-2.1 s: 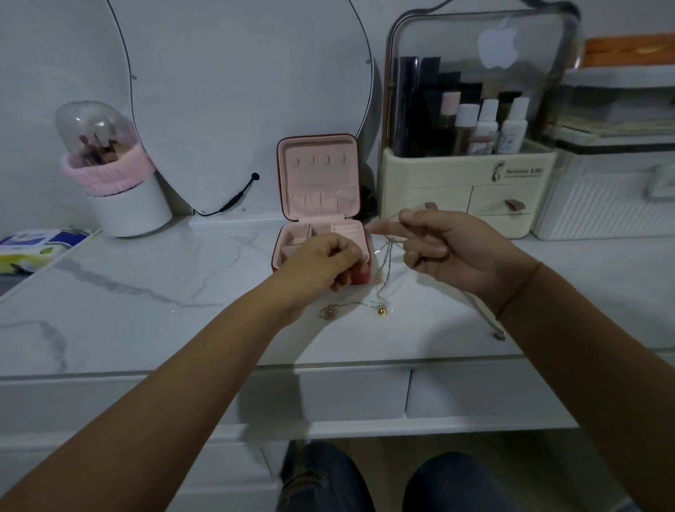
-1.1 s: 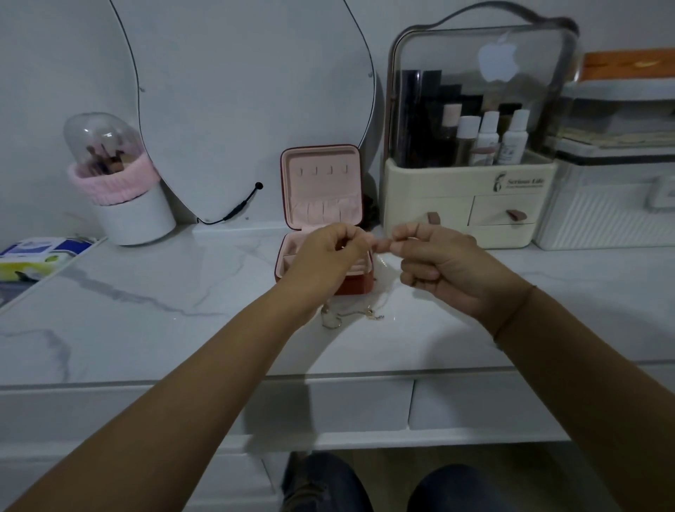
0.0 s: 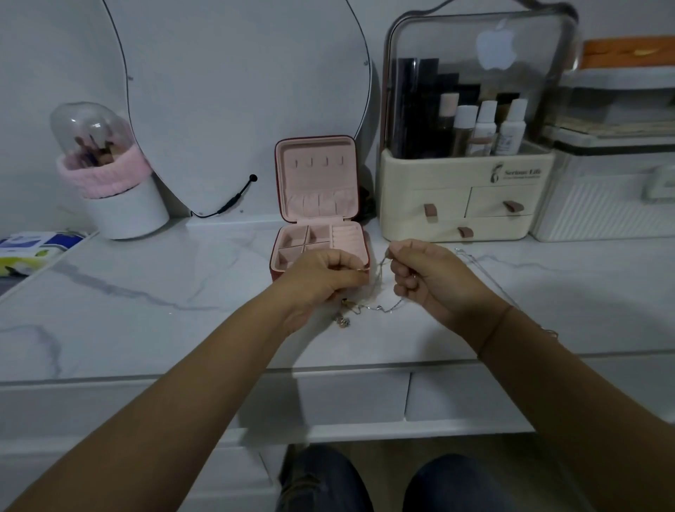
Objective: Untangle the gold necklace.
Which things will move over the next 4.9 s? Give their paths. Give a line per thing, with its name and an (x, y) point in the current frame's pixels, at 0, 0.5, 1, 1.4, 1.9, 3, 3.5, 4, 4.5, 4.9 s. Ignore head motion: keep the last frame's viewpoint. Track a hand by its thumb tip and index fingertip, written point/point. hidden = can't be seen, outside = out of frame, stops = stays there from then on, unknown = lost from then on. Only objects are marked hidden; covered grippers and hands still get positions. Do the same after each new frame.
gold necklace with round bead pendant: (376, 290) (386, 294) (361, 300) (374, 300) (378, 301) (376, 306) (381, 308) (384, 307) (386, 315) (387, 306)
rose-gold necklace with ornate pendant: (346, 311) (348, 315) (348, 314) (357, 317) (358, 318) (358, 319) (359, 320) (358, 317) (368, 322) (370, 319)
left hand: (367, 278)/(365, 274) (379, 271)/(386, 277) (366, 271)/(367, 276) (375, 274)/(379, 281) (380, 282)/(383, 286) (374, 294)/(377, 301) (381, 293)/(381, 303) (387, 288)/(389, 288) (385, 291)/(390, 290) (382, 284)/(382, 285)
right hand: (389, 247)/(387, 258) (384, 250)/(395, 272) (384, 265)/(385, 266) (383, 281)/(385, 283) (386, 278)/(384, 275) (380, 293)/(380, 293) (387, 295)/(387, 296) (393, 285)/(392, 289) (392, 293)/(394, 294) (394, 288)/(397, 292)

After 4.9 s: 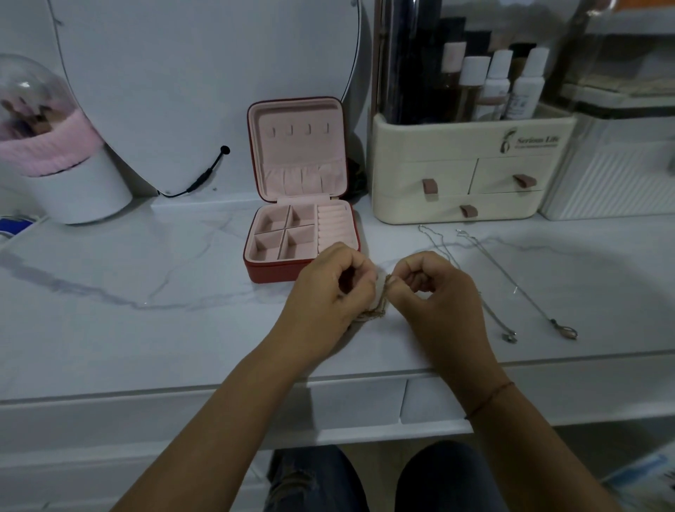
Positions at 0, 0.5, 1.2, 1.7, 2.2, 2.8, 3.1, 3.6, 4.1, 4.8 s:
gold necklace with round bead pendant: (381, 303) (382, 303) (373, 308) (357, 307) (389, 278) (430, 247) (404, 257) (421, 280) (395, 271) (388, 286)
rose-gold necklace with ornate pendant: (361, 319) (368, 314) (346, 314) (336, 312) (338, 306) (347, 304) (342, 305) (315, 300) (307, 298) (310, 298)
left hand: (375, 277)/(375, 278) (381, 277)/(383, 275) (351, 255)/(361, 262) (331, 241)/(350, 247) (329, 241)/(332, 248) (363, 203)/(362, 194) (351, 202)/(353, 211) (332, 199)/(336, 225) (340, 202)/(347, 227) (369, 197)/(367, 221)
right hand: (388, 280)/(392, 287) (388, 280)/(390, 288) (395, 267)/(376, 262) (358, 294)/(362, 299) (391, 222)/(391, 245) (364, 172)/(377, 205) (365, 198)/(372, 221) (385, 224)/(375, 240) (382, 240)/(374, 251) (370, 234)/(363, 234)

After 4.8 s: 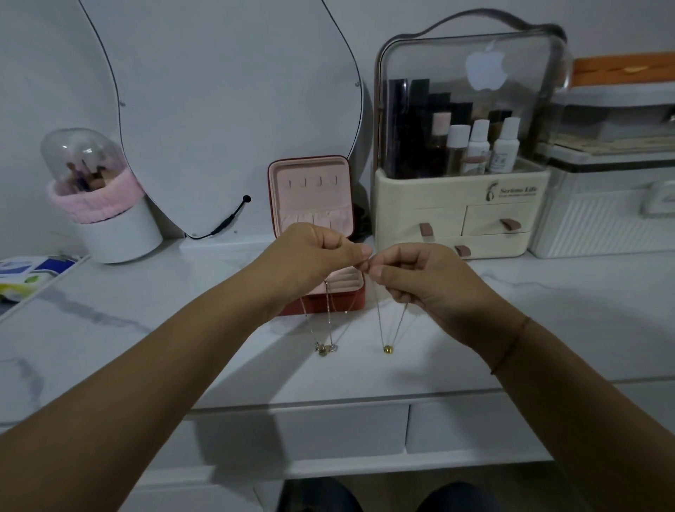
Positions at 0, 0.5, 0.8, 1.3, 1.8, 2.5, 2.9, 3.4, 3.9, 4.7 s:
gold necklace with round bead pendant: (388, 317) (395, 310) (396, 308) (399, 308) (399, 314) (386, 312) (392, 316) (389, 327) (389, 332) (385, 321)
rose-gold necklace with ornate pendant: (322, 327) (321, 327) (327, 330) (325, 329) (324, 329) (325, 329) (324, 333) (328, 336) (342, 346) (349, 351)
left hand: (370, 242)/(369, 262) (375, 264)/(375, 258) (366, 255)/(373, 266) (352, 256)/(361, 266) (372, 262)/(370, 255) (363, 255)/(364, 258) (368, 263)/(367, 269) (367, 278)/(372, 284) (363, 288)/(353, 288) (380, 281)/(377, 279)
right hand: (372, 273)/(367, 273) (378, 266)/(375, 268) (376, 262)/(374, 264) (381, 254)/(374, 253) (379, 256)/(374, 256) (373, 264)/(366, 255) (374, 260)/(369, 261) (364, 283)/(371, 281) (387, 280)/(393, 293) (377, 277)/(372, 285)

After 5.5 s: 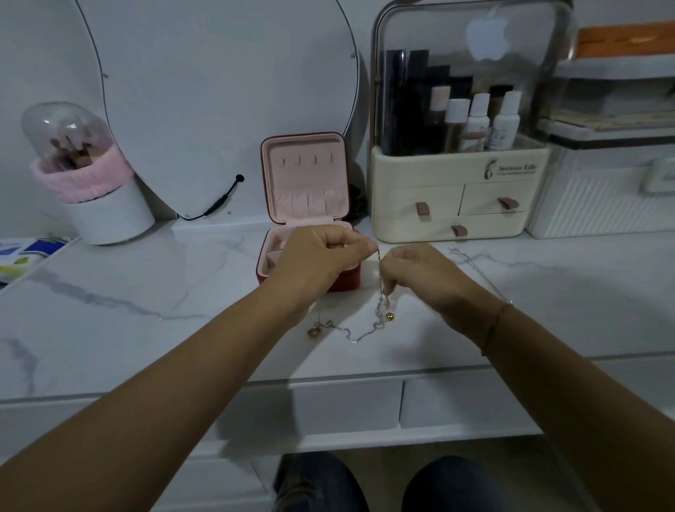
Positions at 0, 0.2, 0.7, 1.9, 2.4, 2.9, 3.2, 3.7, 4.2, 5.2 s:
gold necklace with round bead pendant: (386, 303) (388, 301) (396, 294) (392, 287) (402, 262) (375, 273) (376, 312) (441, 311) (410, 242) (413, 223)
rose-gold necklace with ornate pendant: (345, 329) (341, 323) (339, 320) (338, 320) (330, 295) (324, 292) (292, 294) (269, 301) (317, 302) (338, 311)
left hand: (374, 241)/(376, 246) (338, 236)/(342, 243) (369, 265)/(368, 256) (353, 239)/(356, 250) (325, 229)/(335, 228) (314, 228)/(330, 219) (282, 219)/(300, 221) (295, 247)/(299, 271) (335, 269)/(326, 282) (417, 107)/(417, 120)
right hand: (375, 269)/(384, 287) (389, 280)/(389, 288) (382, 246)/(382, 261) (394, 255)/(394, 258) (419, 263)/(419, 267) (390, 280)/(395, 280) (401, 275)/(396, 287) (414, 209)/(418, 224) (400, 104)/(398, 130) (408, 285)/(391, 289)

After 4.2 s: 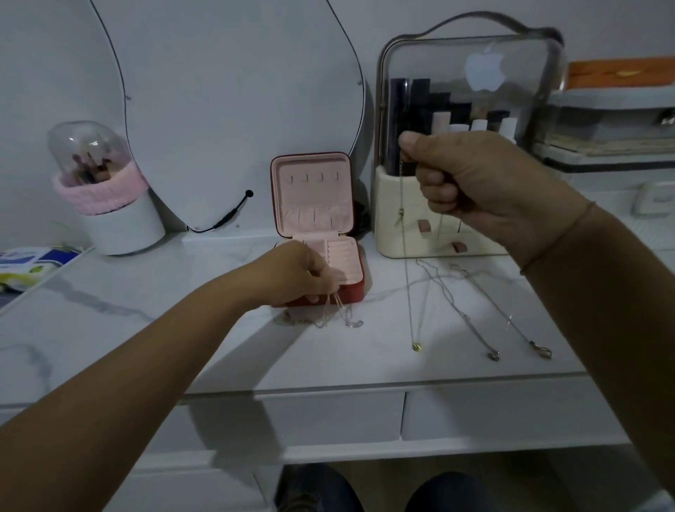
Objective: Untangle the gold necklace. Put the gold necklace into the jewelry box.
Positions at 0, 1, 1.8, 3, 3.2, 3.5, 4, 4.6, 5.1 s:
gold necklace with round bead pendant: (412, 259) (409, 245) (424, 310) (432, 311) stops
rose-gold necklace with ornate pendant: (324, 314) (344, 322) (344, 322) (344, 322) (344, 322) (353, 324) (332, 328) (311, 288) (283, 166)
left hand: (341, 282)/(331, 295) (420, 134)/(420, 146) (401, 231)/(403, 237) (354, 287)/(360, 287) (356, 329)/(358, 311) (349, 317)/(347, 317) (333, 316)/(333, 315) (318, 221)/(328, 231) (280, 112)/(278, 125)
right hand: (404, 134)/(402, 156) (410, 298)/(394, 302) (450, 355)/(448, 350) (434, 343)/(449, 319) (428, 352)/(444, 327) (350, 331)/(356, 311) (343, 315)/(346, 320) (334, 207)/(330, 211) (301, 119)/(304, 132)

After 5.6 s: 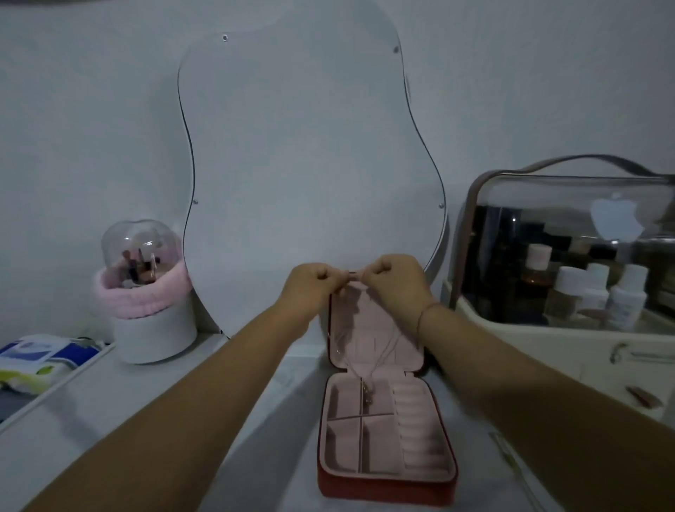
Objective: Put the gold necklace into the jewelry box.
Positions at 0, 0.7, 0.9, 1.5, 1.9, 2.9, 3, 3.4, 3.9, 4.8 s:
gold necklace with round bead pendant: (520, 475) (520, 475) (520, 475) (520, 475) (520, 475) outside outside outside (527, 459) (366, 336)
rose-gold necklace with ornate pendant: (366, 354) (360, 368) (355, 339) (360, 309) (348, 312) (357, 325) (357, 325) (357, 325) (357, 325) hidden
left hand: (346, 272)/(346, 287) (346, 310)/(351, 319) (346, 305)/(360, 322) (363, 327)/(354, 341) (363, 326)/(354, 342) (407, 404)/(409, 410) (409, 404)/(411, 412) (471, 394)/(485, 398) (473, 385)/(481, 388) (383, 247)/(386, 265)
right hand: (356, 271)/(362, 281) (350, 312)/(353, 339) (341, 348)/(350, 371) (381, 278)/(367, 287) (370, 300)/(358, 299) (512, 449)/(544, 473) (512, 449)/(545, 470) (516, 407)/(507, 424) (488, 369)/(497, 385) (383, 267)/(381, 272)

